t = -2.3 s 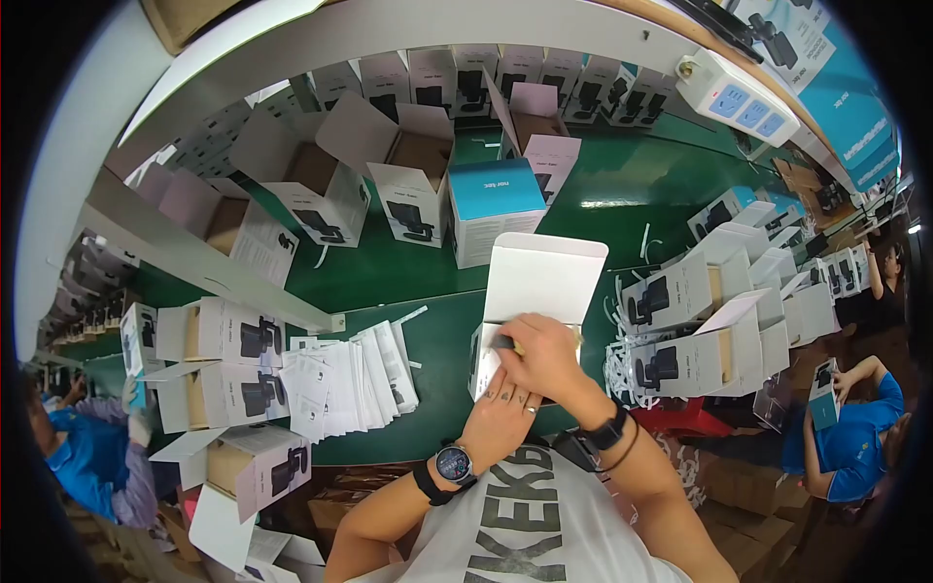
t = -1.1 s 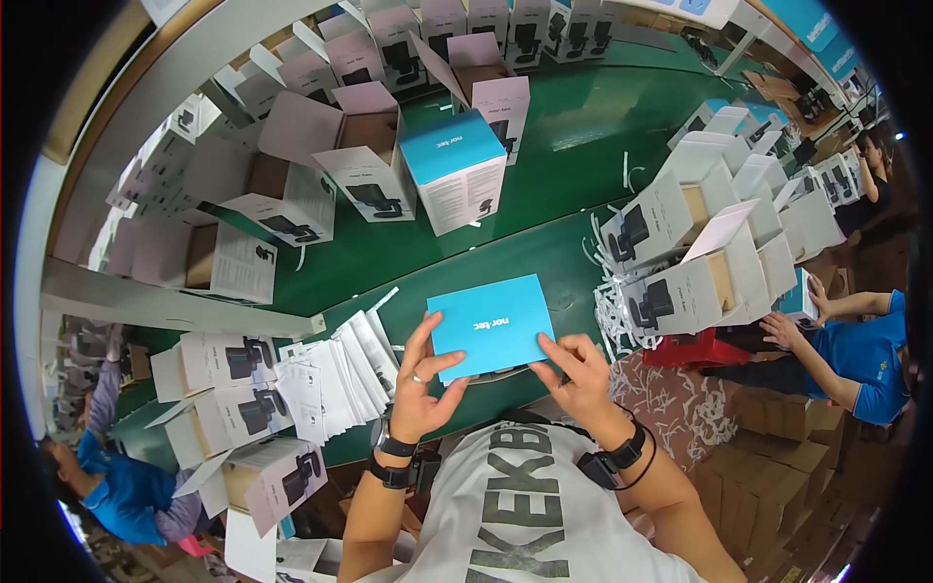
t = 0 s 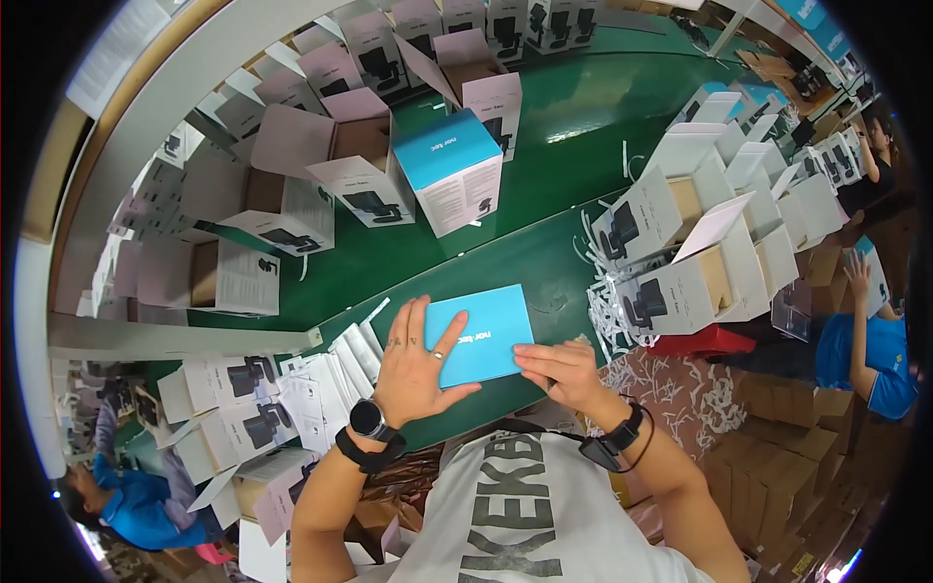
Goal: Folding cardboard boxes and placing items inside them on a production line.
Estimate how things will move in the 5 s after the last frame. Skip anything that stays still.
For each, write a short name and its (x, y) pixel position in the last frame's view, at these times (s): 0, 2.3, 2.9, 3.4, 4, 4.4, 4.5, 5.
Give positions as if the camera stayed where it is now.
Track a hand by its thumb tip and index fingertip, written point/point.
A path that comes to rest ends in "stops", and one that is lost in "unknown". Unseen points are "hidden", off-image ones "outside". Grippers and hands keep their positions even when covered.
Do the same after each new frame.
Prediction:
white product box with teal lid: (483, 95) (483, 132) (504, 300) (490, 311) (494, 310) (489, 299) (493, 303) hidden
small yellow utility knife: hidden hidden hidden (570, 363) (589, 372) (565, 324) (566, 318) (573, 282)
left hand: (476, 385)/(465, 318) (472, 124)/(479, 100) (379, 361)/(366, 332) (320, 402)/(287, 387) (457, 346)/(425, 282) (530, 364)/(512, 304) (528, 360)/(514, 304) unknown
right hand: (526, 377)/(521, 365) (620, 408)/(616, 403) (561, 312)/(566, 282) (563, 314)/(567, 301) (578, 348)/(570, 342) (548, 317)/(553, 297) (553, 310)/(556, 293) (557, 281)/(561, 274)

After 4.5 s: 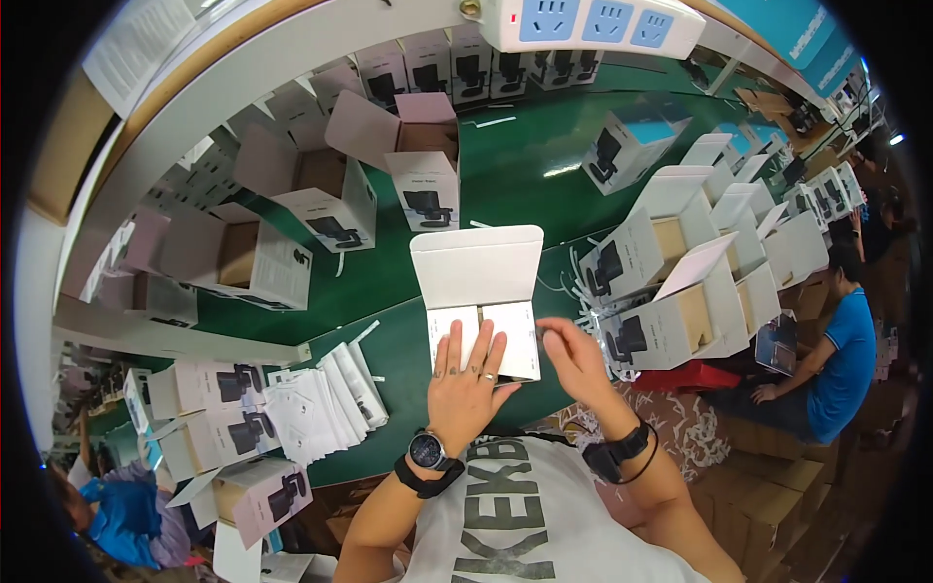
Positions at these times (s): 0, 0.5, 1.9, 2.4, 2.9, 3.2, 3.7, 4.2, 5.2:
white product box with teal lid: (483, 332) hidden (477, 339) (477, 333) (473, 336) (473, 336) (463, 340) (440, 356) (445, 343)
small yellow utility knife: (552, 350) (560, 317) (473, 330) (431, 331) (439, 341) (433, 339) (472, 368) (513, 399) hidden
right hand: (540, 343)/(544, 327) (546, 315)/(550, 309) (488, 335)/(480, 318) (432, 344)/(431, 333) (434, 350)/(431, 334) (434, 348)/(427, 332) (537, 302)/(542, 280) (485, 399)/(487, 365) (472, 400)/(466, 382)

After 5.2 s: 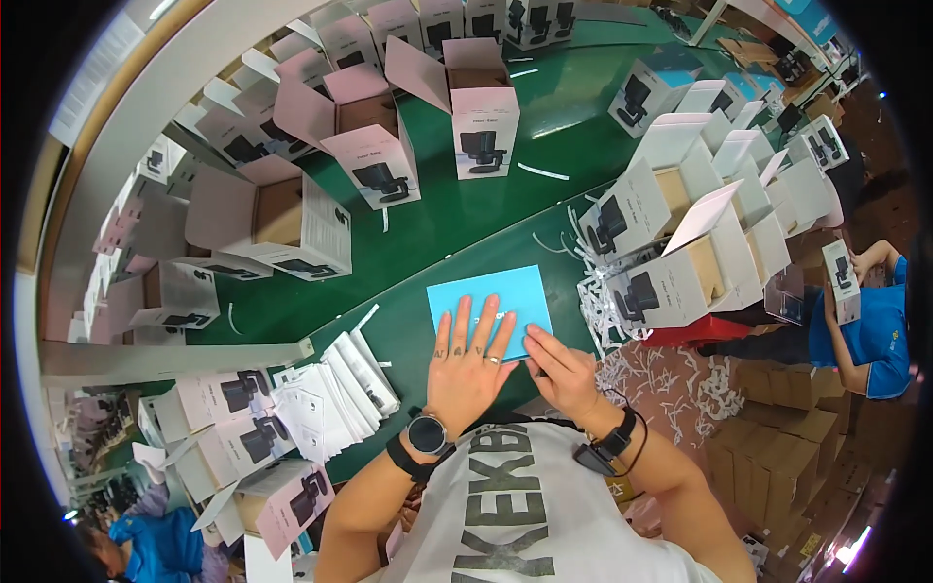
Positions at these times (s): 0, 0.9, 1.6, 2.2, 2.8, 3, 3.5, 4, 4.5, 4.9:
white product box with teal lid: (488, 313) (557, 140) (599, 133) stops
white product box with teal lid: (481, 114) (481, 114) (485, 149) (439, 368) (424, 391) (424, 391) (429, 383) (432, 378) (427, 377) (423, 376)
small yellow utility knife: hidden hidden (609, 361) (581, 378) (555, 392) (563, 398) (513, 360) (522, 319) (516, 314) (510, 313)
white instruction leaflet: hidden hidden hidden (300, 431) (342, 455) (363, 472) hidden hidden hidden hidden
left hand: (513, 368)/(518, 324) (570, 169)/(544, 124) (463, 217)/(478, 211) (327, 438)/(298, 424) (344, 473)/(259, 480) (380, 476)/(312, 449) (465, 413)/(423, 364) (497, 405)/(466, 356) unknown
right hand: (529, 367)/(525, 347) (612, 367)/(610, 362) (594, 363)/(598, 346) (528, 356)/(523, 335) (543, 394)/(535, 399) (548, 390)/(539, 394) (500, 356)/(501, 339) (508, 321)/(512, 310) (504, 324)/(508, 316) (496, 326)/(512, 316)

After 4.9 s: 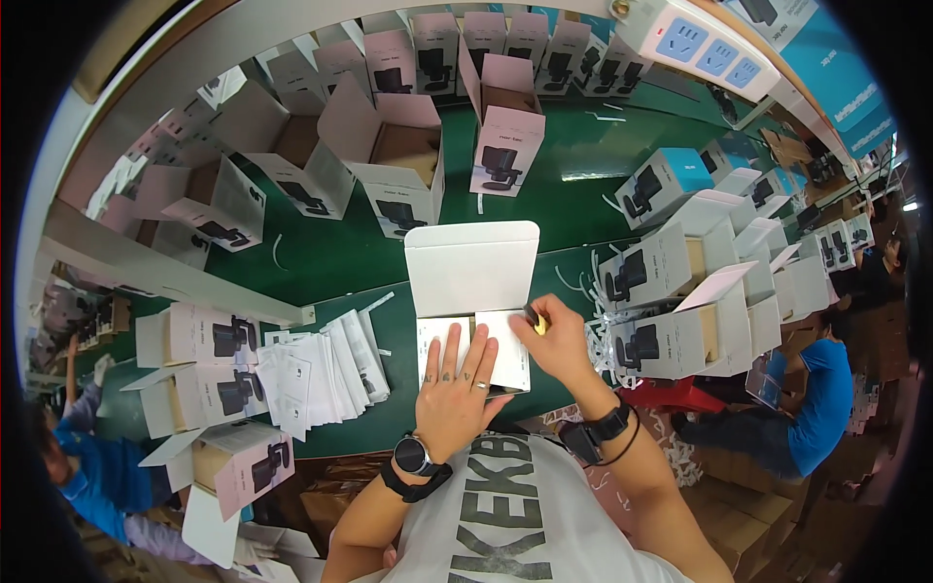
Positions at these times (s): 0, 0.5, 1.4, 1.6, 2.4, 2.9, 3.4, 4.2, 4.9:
white product box with teal lid: (463, 344) (460, 343) (443, 347) (437, 347) (439, 352) (443, 349) (448, 340) (638, 185) (638, 185)
white product box with teal lid: (506, 131) (506, 131) (506, 131) (506, 131) (506, 131) (506, 131) (506, 131) (506, 131) (517, 330)
small yellow utility knife: (536, 319) (506, 342) (587, 349) (530, 316) (503, 409) hidden hidden hidden hidden
right hand: (521, 327)/(537, 322) (516, 349)/(518, 335) (567, 339)/(567, 312) (508, 268)/(502, 252) (487, 396)/(484, 372) (475, 391)/(472, 375) (492, 382)/(491, 375) (586, 442)/(580, 438) (547, 346)/(554, 321)

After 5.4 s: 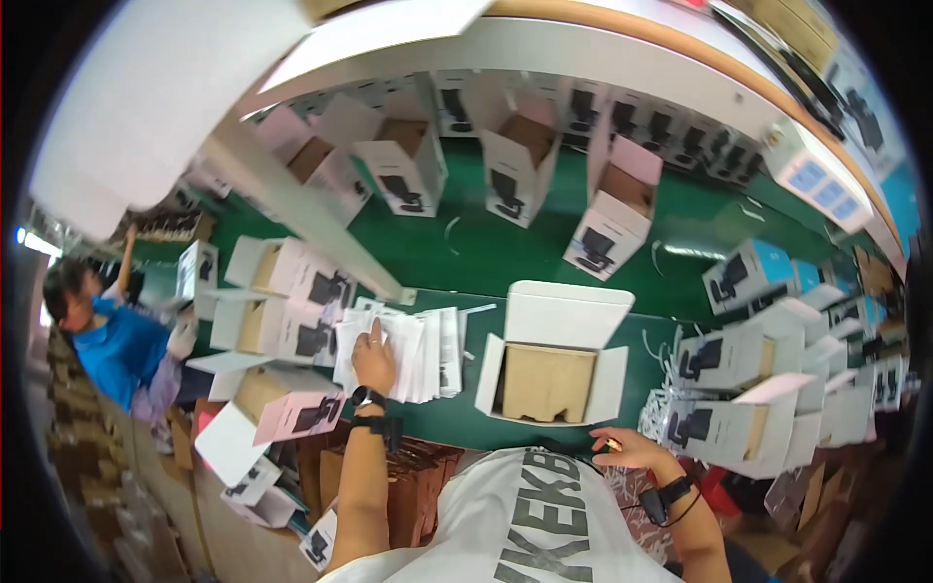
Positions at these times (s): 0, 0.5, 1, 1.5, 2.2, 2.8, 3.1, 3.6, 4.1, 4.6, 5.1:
white product box with teal lid: (547, 376) (547, 376) (549, 372) (548, 374) (550, 375) (552, 376) (545, 373) (539, 376) (527, 384) (522, 381) (518, 375)
small yellow utility knife: (609, 445) (607, 426) (603, 401) (624, 369) (619, 389) (594, 381) (523, 347) (609, 385) (605, 419) hidden hidden
white instruction leaflet: (364, 344) (499, 379) hidden hidden hidden hidden hidden hidden hidden hidden hidden
left hand: (390, 350)/(372, 327) (508, 435)/(499, 383) (554, 441)/(553, 371) (558, 430)/(564, 374) unknown
right hand: (600, 454)/(597, 439) (581, 442)/(580, 439) (570, 406)/(592, 397) (613, 368)/(616, 355) (607, 393)/(609, 382) (595, 394)/(601, 371) (525, 354)/(532, 347) (587, 393)/(597, 372) (566, 420)/(574, 381) (546, 435)/(556, 406) (531, 436)/(533, 417)

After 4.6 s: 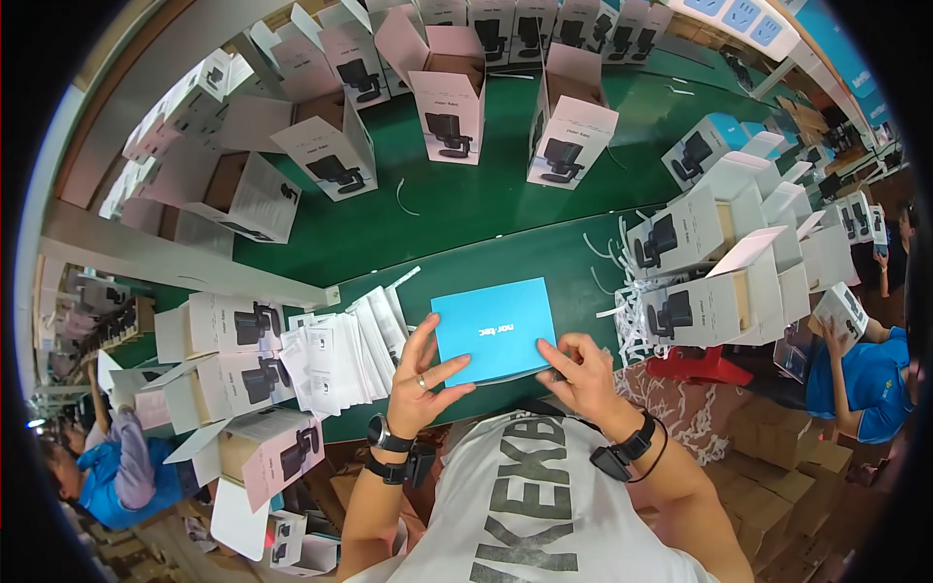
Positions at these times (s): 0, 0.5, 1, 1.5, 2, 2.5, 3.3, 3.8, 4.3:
white product box with teal lid: (494, 331) (487, 327) (460, 288) (363, 178) (370, 184) stops
white product box with teal lid: (570, 124) (570, 124) (570, 124) (570, 124) (564, 138) (544, 284) (486, 309) (496, 307) (498, 312)
small yellow utility knife: hidden hidden hidden hidden (625, 341) (603, 352) (573, 366) (576, 352) (581, 335)
white instruction leaflet: hidden hidden hidden hidden hidden (305, 370) (307, 366) (429, 319) hidden
left hand: (469, 390)/(468, 359) (507, 383)/(512, 335) (443, 331)/(432, 266) (412, 184)/(409, 143) (514, 176)/(535, 174) (336, 355)/(305, 346) (311, 363)/(299, 342) (427, 346)/(411, 312) (457, 347)/(474, 311)
right hand: (542, 375)/(540, 343) (527, 382)/(522, 363) (548, 344)/(546, 332) (622, 395)/(617, 396) (604, 337)/(615, 317) (571, 312)/(581, 293) (564, 374)/(562, 359) (550, 314)/(542, 314) (563, 320)/(557, 314)

